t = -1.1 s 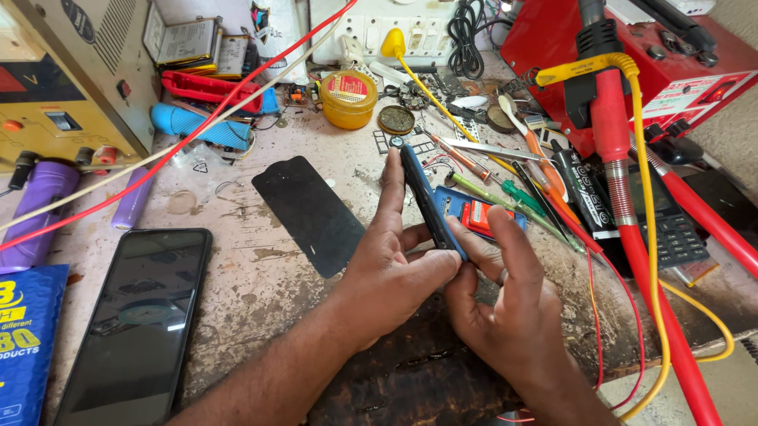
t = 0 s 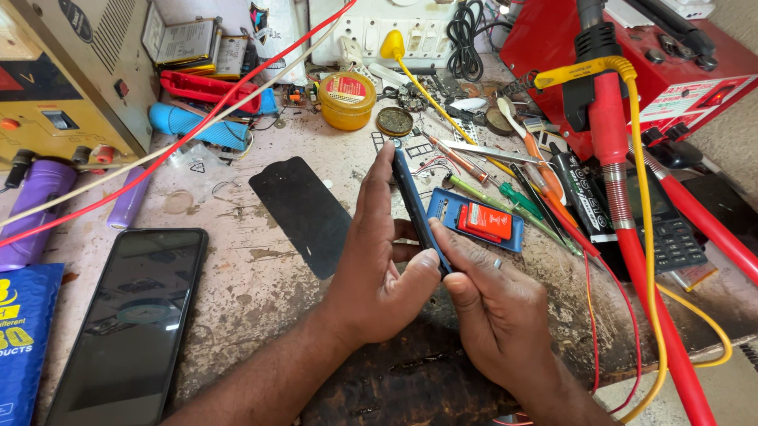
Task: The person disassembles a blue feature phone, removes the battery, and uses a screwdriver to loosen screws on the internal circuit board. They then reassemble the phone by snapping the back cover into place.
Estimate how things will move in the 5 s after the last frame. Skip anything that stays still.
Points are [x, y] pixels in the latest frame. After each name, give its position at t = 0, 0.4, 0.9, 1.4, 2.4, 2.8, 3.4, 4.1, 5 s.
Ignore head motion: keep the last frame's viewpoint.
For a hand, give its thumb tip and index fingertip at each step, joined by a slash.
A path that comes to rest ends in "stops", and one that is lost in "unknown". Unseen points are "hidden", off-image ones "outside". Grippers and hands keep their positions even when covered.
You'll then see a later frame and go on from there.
black feature phone body with circuit board and screen: [417, 213] [412, 222] [402, 234] [395, 237] [434, 232] [434, 233] [434, 227] [433, 227] [424, 221]
blue phone front cover with keypad: [424, 211] [426, 218] [422, 229] [416, 232] [462, 240] [460, 247] [461, 237] [466, 246] [470, 242]
left hand: [422, 260]/[380, 151] [408, 232]/[386, 150] [387, 198]/[384, 170] [370, 167]/[376, 173] [459, 277]/[427, 168] [462, 271]/[432, 165] [453, 247]/[421, 160] [446, 253]/[427, 166] [435, 242]/[412, 176]
right hand: [447, 274]/[440, 229] [437, 275]/[433, 229] [428, 289]/[424, 240] [418, 292]/[416, 244] [448, 213]/[436, 163] [449, 194]/[439, 177] [461, 195]/[451, 170] [450, 224]/[442, 183] [439, 275]/[438, 196]

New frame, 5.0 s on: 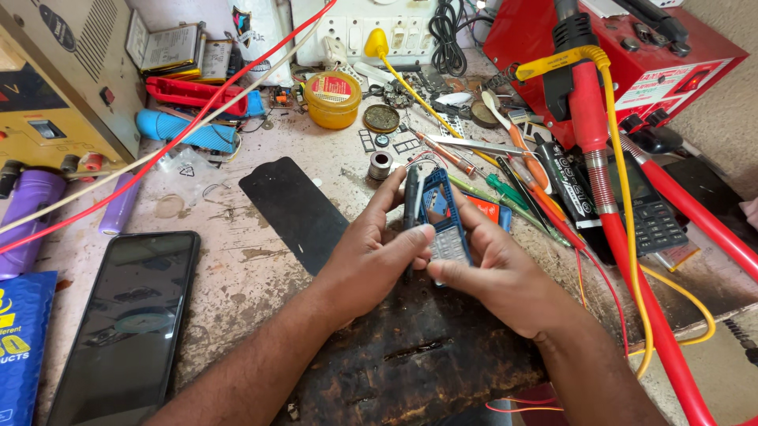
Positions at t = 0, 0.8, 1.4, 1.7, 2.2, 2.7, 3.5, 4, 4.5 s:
black feature phone body with circuit board and screen: [412, 213] [407, 226] [398, 218] [392, 204] [413, 235] [415, 223] [428, 234] [419, 240] [419, 237]
blue phone front cover with keypad: [445, 225] [470, 202] [447, 198] stops
left hand: [423, 233]/[399, 170] [403, 246]/[422, 171] [389, 220]/[400, 169] [386, 217]/[393, 167] [387, 183]/[369, 172] [425, 216]/[384, 162] [427, 253]/[425, 191] [418, 255]/[407, 189] [428, 254]/[436, 203]
right hand: [428, 265]/[425, 188] [472, 233]/[478, 163] [464, 190]/[459, 198] [427, 242]/[427, 211] [442, 266]/[442, 235] [433, 269]/[454, 215] [440, 288]/[462, 204] [452, 233]/[457, 217] [426, 220]/[444, 215]

